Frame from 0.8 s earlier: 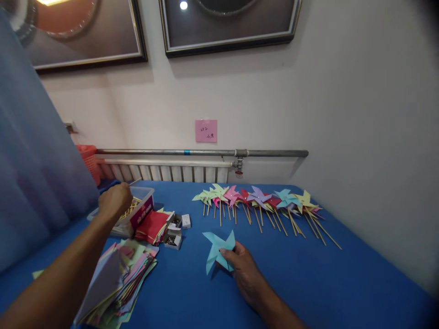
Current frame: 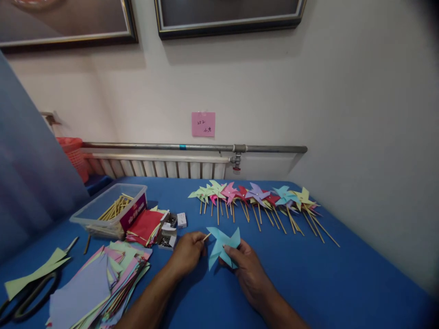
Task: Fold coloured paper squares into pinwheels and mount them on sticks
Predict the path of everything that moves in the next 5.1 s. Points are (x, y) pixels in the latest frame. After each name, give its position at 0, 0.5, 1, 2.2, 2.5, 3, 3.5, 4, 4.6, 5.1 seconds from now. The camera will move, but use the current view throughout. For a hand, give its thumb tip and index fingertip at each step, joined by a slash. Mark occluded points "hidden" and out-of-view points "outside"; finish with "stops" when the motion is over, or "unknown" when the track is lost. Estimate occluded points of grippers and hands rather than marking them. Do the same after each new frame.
left hand: (207, 240)/(207, 247) (215, 250)/(214, 248) (218, 247)/(213, 246) (211, 237)/(209, 242) (210, 248)/(213, 255) (205, 239)/(205, 248) (207, 248)/(210, 256) stops

